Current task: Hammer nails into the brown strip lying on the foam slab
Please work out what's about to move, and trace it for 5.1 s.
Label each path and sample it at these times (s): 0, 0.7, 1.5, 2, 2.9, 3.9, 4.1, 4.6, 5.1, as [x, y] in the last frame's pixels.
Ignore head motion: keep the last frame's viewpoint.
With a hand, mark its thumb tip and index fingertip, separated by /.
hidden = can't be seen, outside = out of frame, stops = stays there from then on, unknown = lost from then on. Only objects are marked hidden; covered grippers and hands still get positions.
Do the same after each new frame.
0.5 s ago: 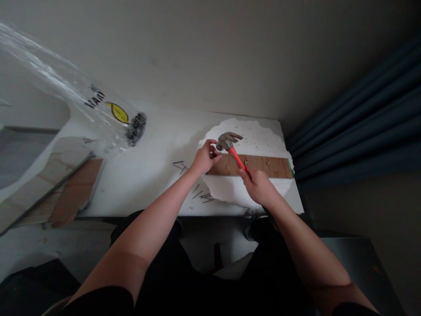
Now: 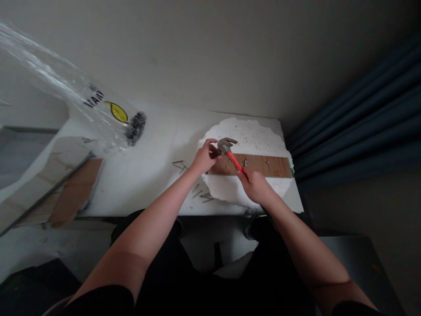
claw hammer with orange and black handle: [239, 168] [238, 169] [240, 168] [239, 168] [229, 168] [246, 168] stops
small metal nail: hidden hidden hidden hidden hidden hidden hidden [205, 146] [220, 153]
left hand: [221, 158]/[218, 144] [208, 151]/[211, 139] [206, 148]/[208, 137] [199, 151]/[201, 146] [191, 170]/[190, 168] unknown
right hand: [239, 173]/[240, 179] [237, 174]/[239, 181] [237, 173]/[238, 180] [238, 173]/[241, 181] [228, 171]/[230, 179] [235, 168]/[241, 173] stops

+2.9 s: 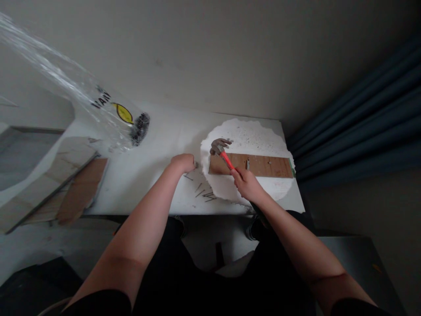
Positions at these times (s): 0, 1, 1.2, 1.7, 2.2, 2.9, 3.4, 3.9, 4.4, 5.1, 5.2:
claw hammer with orange and black handle: [232, 168] [248, 167] [249, 167] [251, 164] [249, 166] [249, 166] [251, 163] [249, 163] stops
small metal nail: hidden hidden hidden [208, 146] [222, 153] stops
right hand: [231, 170]/[232, 179] [237, 167]/[243, 172] [238, 167]/[244, 172] [242, 164]/[246, 170] [240, 166]/[245, 172] [240, 167]/[245, 172] [244, 166]/[247, 173] [248, 169]/[249, 176] [245, 169]/[247, 176] stops

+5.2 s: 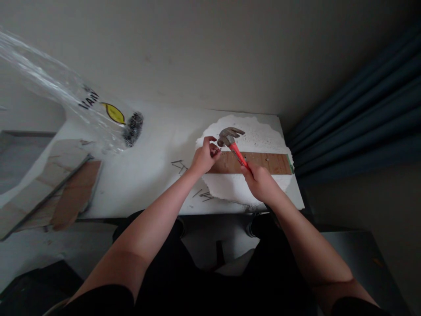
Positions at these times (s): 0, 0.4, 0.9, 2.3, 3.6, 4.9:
claw hammer with orange and black handle: [243, 162] [243, 162] [246, 160] [251, 155] [250, 153] [246, 160]
left hand: [219, 154]/[216, 142] [219, 154]/[217, 142] [219, 154]/[217, 142] [219, 155]/[217, 142] [219, 155]/[216, 141] [210, 151]/[213, 143]
right hand: [241, 168]/[243, 176] [242, 167]/[245, 175] [242, 168]/[243, 174] [255, 162]/[252, 152] [251, 163]/[250, 151] [250, 167]/[249, 154]

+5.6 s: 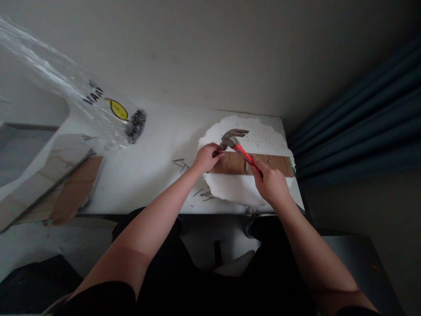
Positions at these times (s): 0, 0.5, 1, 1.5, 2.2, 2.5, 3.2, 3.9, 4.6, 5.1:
small metal nail: hidden hidden hidden hidden hidden hidden hidden [192, 165] [222, 149] [226, 155]
left hand: [223, 155]/[221, 155] [223, 155]/[221, 155] [215, 154]/[218, 146] [210, 151]/[215, 143] [198, 141]/[199, 133] [189, 164]/[186, 161] [190, 178]/[189, 174] [194, 168]/[191, 169] [221, 153]/[221, 145] [229, 157]/[226, 153]

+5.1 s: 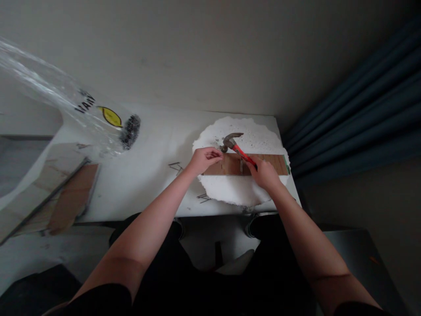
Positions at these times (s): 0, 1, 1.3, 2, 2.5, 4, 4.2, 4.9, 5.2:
left hand: [223, 158]/[221, 155] [220, 152]/[221, 149] [220, 152]/[221, 149] [220, 154]/[221, 149] [220, 155]/[216, 145] stops

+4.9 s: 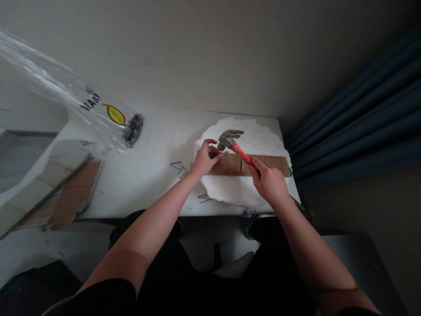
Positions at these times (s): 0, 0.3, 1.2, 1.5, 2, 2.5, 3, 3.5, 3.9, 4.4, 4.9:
left hand: [221, 156]/[216, 145] [221, 156]/[216, 145] [211, 154]/[213, 143] [211, 154]/[214, 145] [214, 155]/[215, 146] [221, 156]/[219, 156] [213, 155]/[215, 147] [203, 149]/[205, 140] [183, 137]/[182, 133] [180, 168]/[179, 165] [184, 159]/[182, 158]

